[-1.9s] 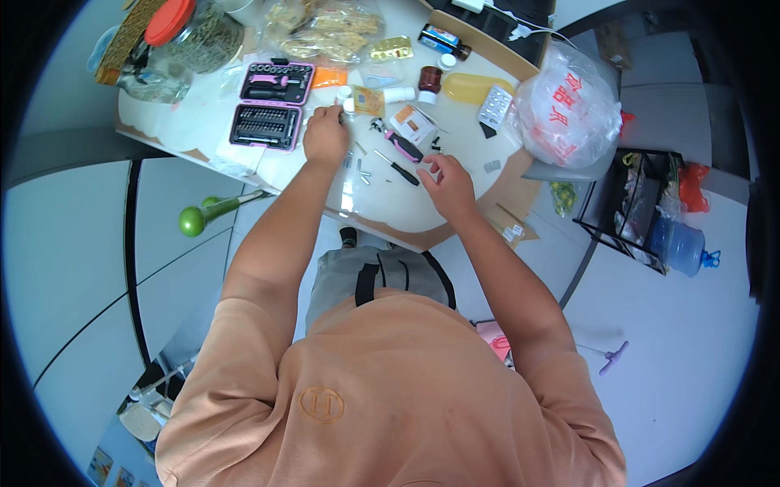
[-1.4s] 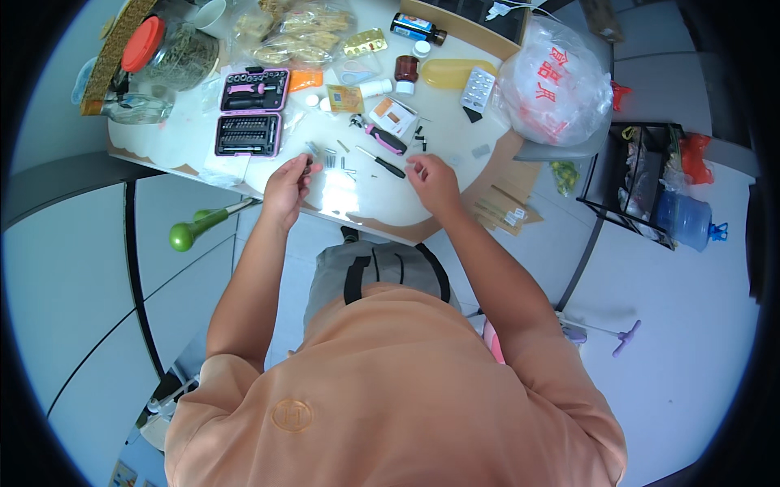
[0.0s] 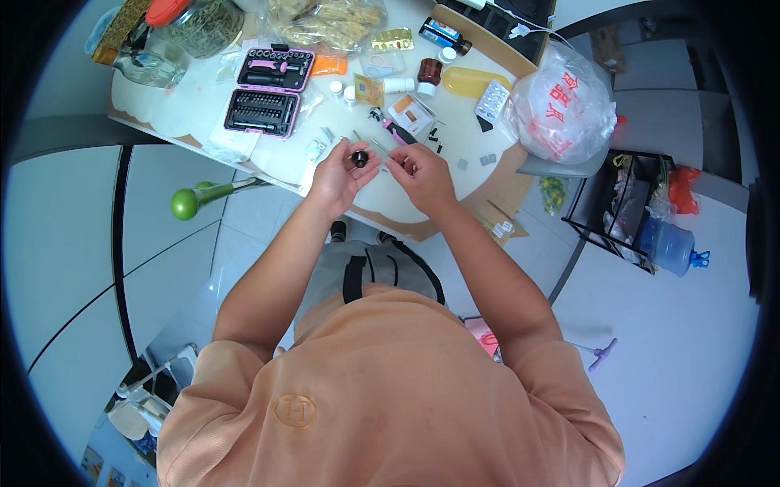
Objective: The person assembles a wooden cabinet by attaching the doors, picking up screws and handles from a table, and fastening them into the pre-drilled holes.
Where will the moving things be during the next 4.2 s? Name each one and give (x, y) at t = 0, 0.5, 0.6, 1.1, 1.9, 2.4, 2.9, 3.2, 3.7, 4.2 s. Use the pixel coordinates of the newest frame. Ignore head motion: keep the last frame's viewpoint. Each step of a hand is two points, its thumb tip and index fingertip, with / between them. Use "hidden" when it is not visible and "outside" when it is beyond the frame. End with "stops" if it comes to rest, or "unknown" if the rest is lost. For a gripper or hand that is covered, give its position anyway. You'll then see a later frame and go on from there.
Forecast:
round metal knob: (360, 158) (343, 170) (343, 170) (367, 163) (339, 168) (431, 290) (378, 459) (373, 486) hidden hidden
black-handled screwdriver: (395, 158) (393, 156) (395, 157) (413, 157) (418, 162) (418, 162) (418, 162) (418, 162) hidden hidden
left hand: (343, 140)/(366, 145) (334, 159)/(349, 158) (334, 160)/(348, 158) (357, 155)/(372, 152) (331, 154)/(350, 164) (437, 278)/(440, 291) (386, 462)/(386, 459) (367, 486)/outside stops
right hand: (398, 164)/(400, 154) (399, 168)/(404, 160) (399, 166)/(405, 158) (403, 166)/(404, 162) (373, 192)/(377, 177) (419, 305)/(426, 305) (367, 463)/(374, 463) (334, 486)/(339, 485) (344, 477)/(347, 475) (355, 477)/(360, 472)

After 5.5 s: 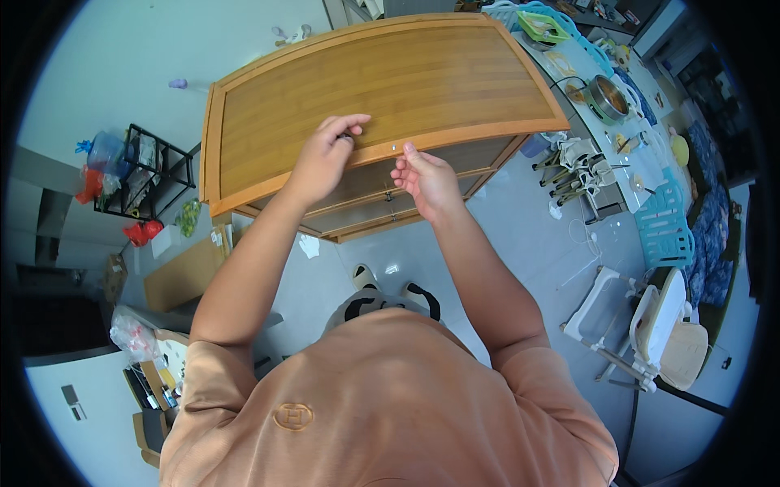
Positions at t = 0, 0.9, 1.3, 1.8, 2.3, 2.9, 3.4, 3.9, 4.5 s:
round metal knob: (346, 136) (377, 143) (391, 147) (394, 137) (394, 143) stops
left hand: (360, 141)/(367, 122) (396, 140)/(401, 126) (381, 149)/(398, 130) (390, 146)/(389, 133) (397, 153)/(396, 138) (385, 154)/(407, 145) (403, 152)/(408, 131) (399, 162)/(408, 142) (403, 162)/(412, 136)

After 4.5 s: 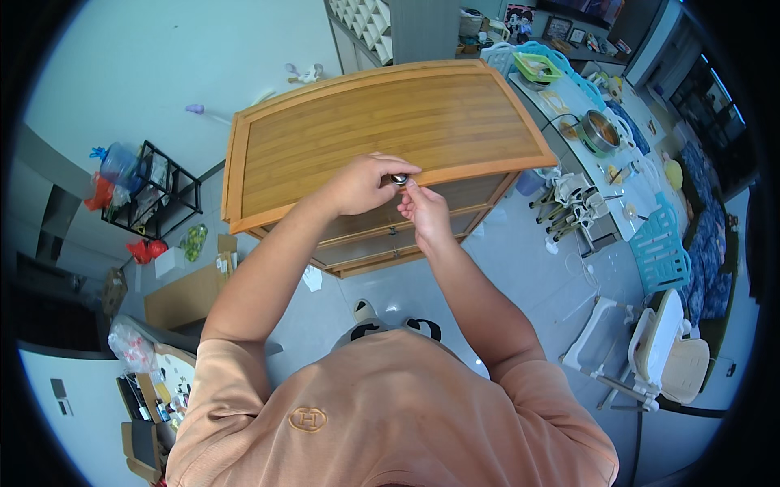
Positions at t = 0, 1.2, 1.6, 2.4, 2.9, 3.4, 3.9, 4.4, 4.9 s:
left hand: (405, 197)/(414, 173) (387, 183)/(390, 159) (408, 188)/(401, 173) (398, 189)/(411, 175) (396, 192)/(407, 171) (404, 190)/(414, 175) stops

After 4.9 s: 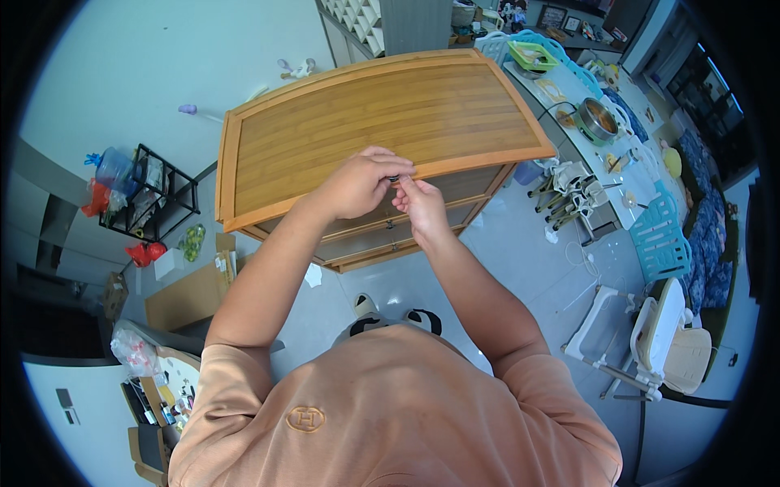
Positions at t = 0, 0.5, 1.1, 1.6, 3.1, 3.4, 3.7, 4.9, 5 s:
wooden cabinet door panel: (384, 119) (384, 122) (379, 123) (381, 122) (365, 127) stops
left hand: (401, 189)/(407, 169) (403, 185)/(404, 157) (401, 174)/(380, 172) (409, 190)/(398, 180) (383, 164)/(407, 187) (392, 163)/(406, 185) stops
right hand: (405, 173)/(398, 188) (408, 172)/(402, 189) (408, 173)/(401, 188) (405, 174)/(399, 191) (395, 171)/(409, 154) (400, 174)/(419, 162) (392, 166)/(419, 171) (397, 162)/(420, 165) (399, 163)/(424, 163)

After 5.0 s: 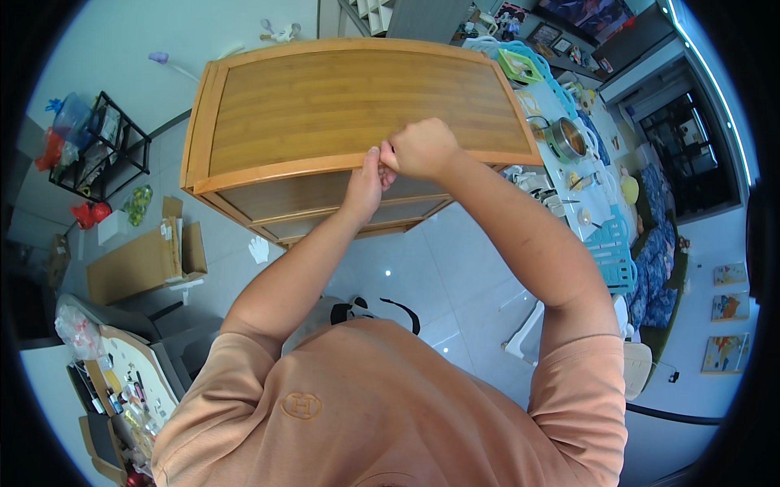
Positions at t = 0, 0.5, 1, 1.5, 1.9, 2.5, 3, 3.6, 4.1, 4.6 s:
left hand: (373, 147)/(393, 169) (375, 151)/(397, 171) (374, 149)/(393, 167) (370, 144)/(390, 165) (367, 142)/(388, 162) (167, 266)/(179, 255) (152, 413)/(149, 403) (166, 417)/(165, 411) (157, 397)/(158, 394) (158, 415)/(159, 410)
right hand: (387, 149)/(411, 153) (388, 160)/(409, 148) (386, 148)/(404, 154) (386, 146)/(403, 156) (388, 151)/(401, 117) (208, 220)/(193, 196) (152, 396)/(137, 390) (157, 379)/(152, 377) (143, 363)/(139, 363) (149, 365)/(147, 367)

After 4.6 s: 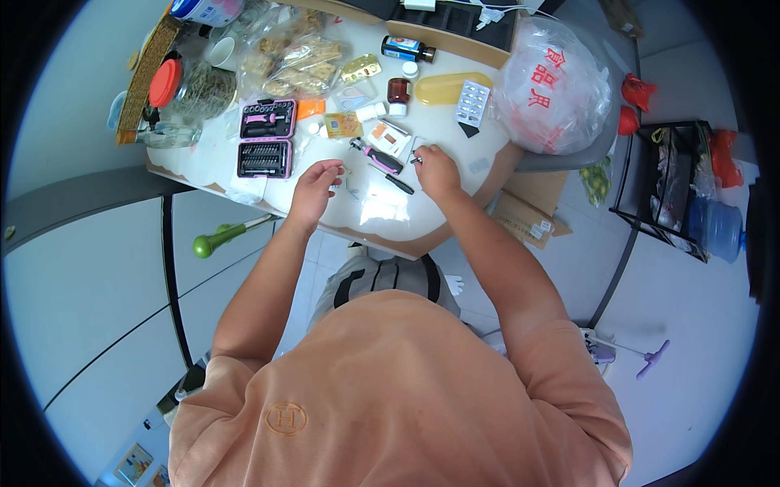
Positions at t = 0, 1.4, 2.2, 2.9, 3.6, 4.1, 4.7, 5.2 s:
black screw: (414, 161) (423, 449) outside outside outside stops
left hand: (335, 170)/(343, 165) (425, 449)/(427, 446) outside outside outside stops
right hand: (417, 166)/(418, 157) (417, 454)/(424, 451) outside outside outside stops

